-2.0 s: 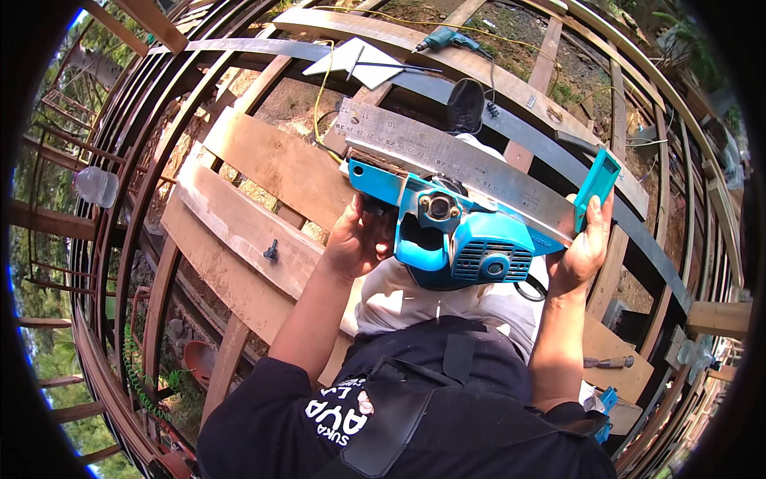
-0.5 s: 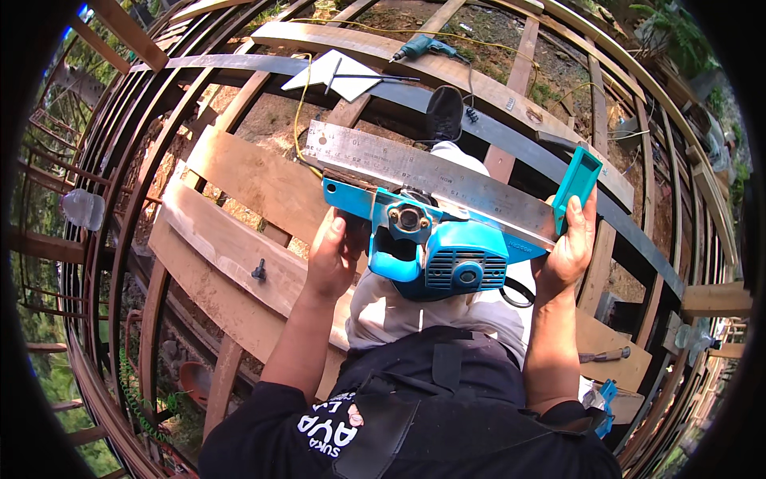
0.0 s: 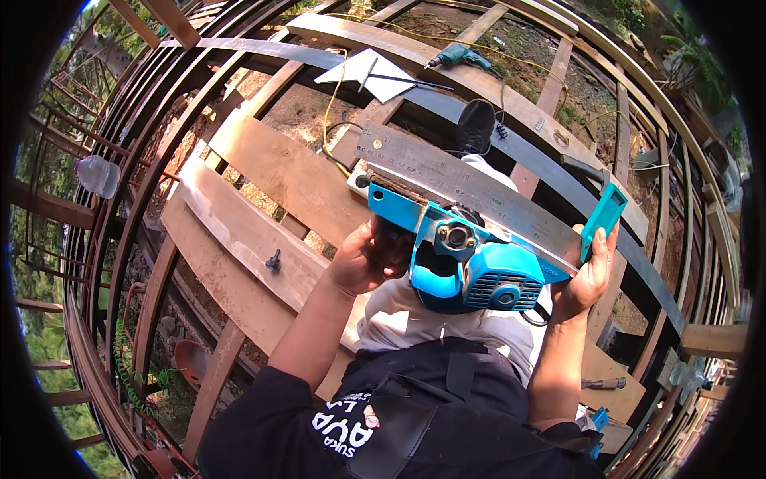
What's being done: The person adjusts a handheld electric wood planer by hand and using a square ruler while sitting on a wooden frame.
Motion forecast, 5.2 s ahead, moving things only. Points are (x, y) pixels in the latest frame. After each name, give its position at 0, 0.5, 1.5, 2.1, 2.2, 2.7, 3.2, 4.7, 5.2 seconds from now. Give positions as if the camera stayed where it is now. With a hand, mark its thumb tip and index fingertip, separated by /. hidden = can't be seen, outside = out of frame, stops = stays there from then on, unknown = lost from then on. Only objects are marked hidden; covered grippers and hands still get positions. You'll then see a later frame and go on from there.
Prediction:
steel square ruler with teal handle: (491, 195) (494, 205) (480, 202) (491, 178) (487, 186) (485, 184) (482, 184) (481, 182) (489, 174)
left hand: (365, 214)/(400, 211) (366, 231)/(408, 218) (350, 213)/(381, 200) (344, 218)/(385, 197) (344, 218)/(384, 197) (340, 224)/(377, 201) (345, 221)/(381, 200) (344, 222)/(374, 200) (359, 213)/(392, 205)
right hand: (601, 231)/(605, 205) (604, 238)/(605, 210) (598, 226)/(602, 199) (585, 209)/(589, 185) (583, 208)/(585, 184) (577, 211)/(580, 186) (574, 211)/(577, 186) (577, 211)/(581, 189) (581, 210)/(582, 189)

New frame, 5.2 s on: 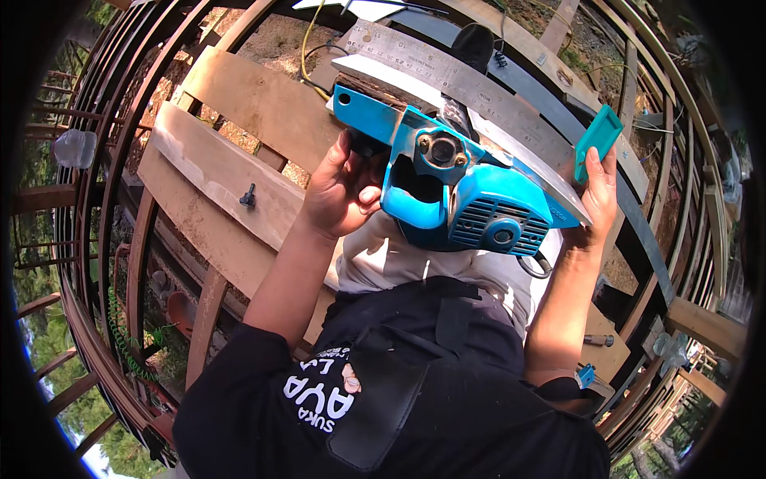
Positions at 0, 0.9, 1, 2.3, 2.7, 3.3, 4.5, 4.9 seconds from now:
blue electric wood planer: (457, 168) (454, 171) (454, 172) (443, 173) (444, 174) (447, 173) (460, 185) (456, 183)
steel square ruler with teal handle: (488, 96) (484, 101) (481, 102) (492, 118) (484, 100) (485, 98) (489, 110) (489, 103)
left hand: (332, 134)/(371, 124) (329, 138)/(363, 127) (330, 137)/(366, 126) (311, 126)/(370, 118) (315, 127)/(357, 116) (324, 135)/(355, 110) (334, 142)/(365, 117) (327, 141)/(356, 117)
right hand: (593, 151)/(595, 128) (592, 153)/(595, 131) (590, 154)/(594, 131) (590, 147)/(599, 120) (589, 148)/(602, 119) (590, 149)/(603, 118) (618, 189)/(625, 158) (621, 184)/(625, 156)

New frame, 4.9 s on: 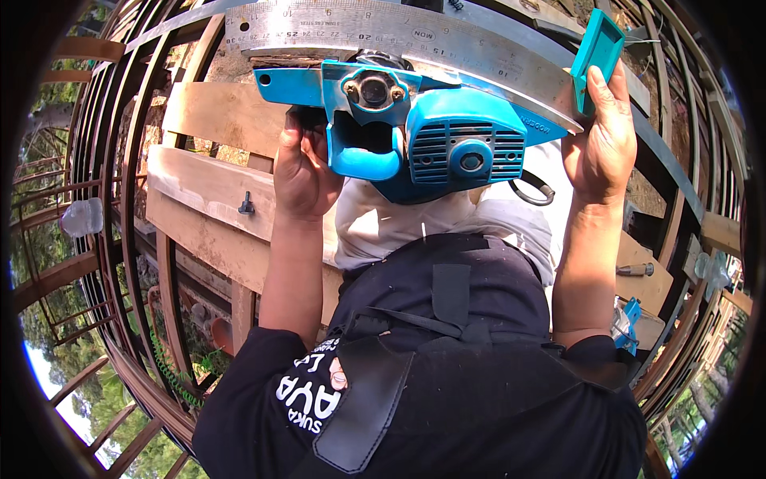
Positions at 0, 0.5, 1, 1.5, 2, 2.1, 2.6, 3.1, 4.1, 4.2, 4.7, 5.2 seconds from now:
steel square ruler with teal handle: (429, 36) (438, 16) (426, 35) (425, 40) stops
left hand: (280, 125)/(302, 94) (272, 125)/(308, 90) (270, 130)/(314, 98) (274, 130)/(313, 98) (279, 132)/(309, 98) (280, 131)/(310, 97) (281, 132)/(313, 99) stops
right hand: (604, 77)/(598, 46) (590, 58)/(583, 30) (566, 53)/(561, 25) (560, 52)/(556, 29) stops

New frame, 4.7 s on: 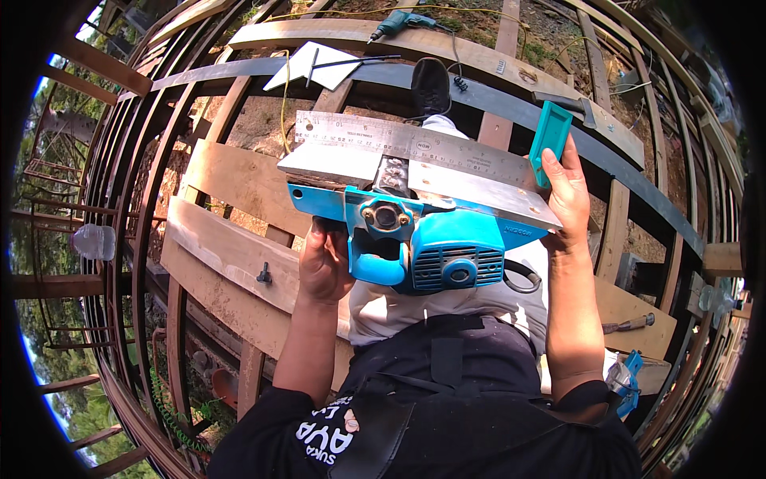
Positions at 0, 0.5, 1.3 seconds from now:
left hand: (309, 231)/(338, 194) (309, 232)/(336, 195) (297, 217)/(331, 189)

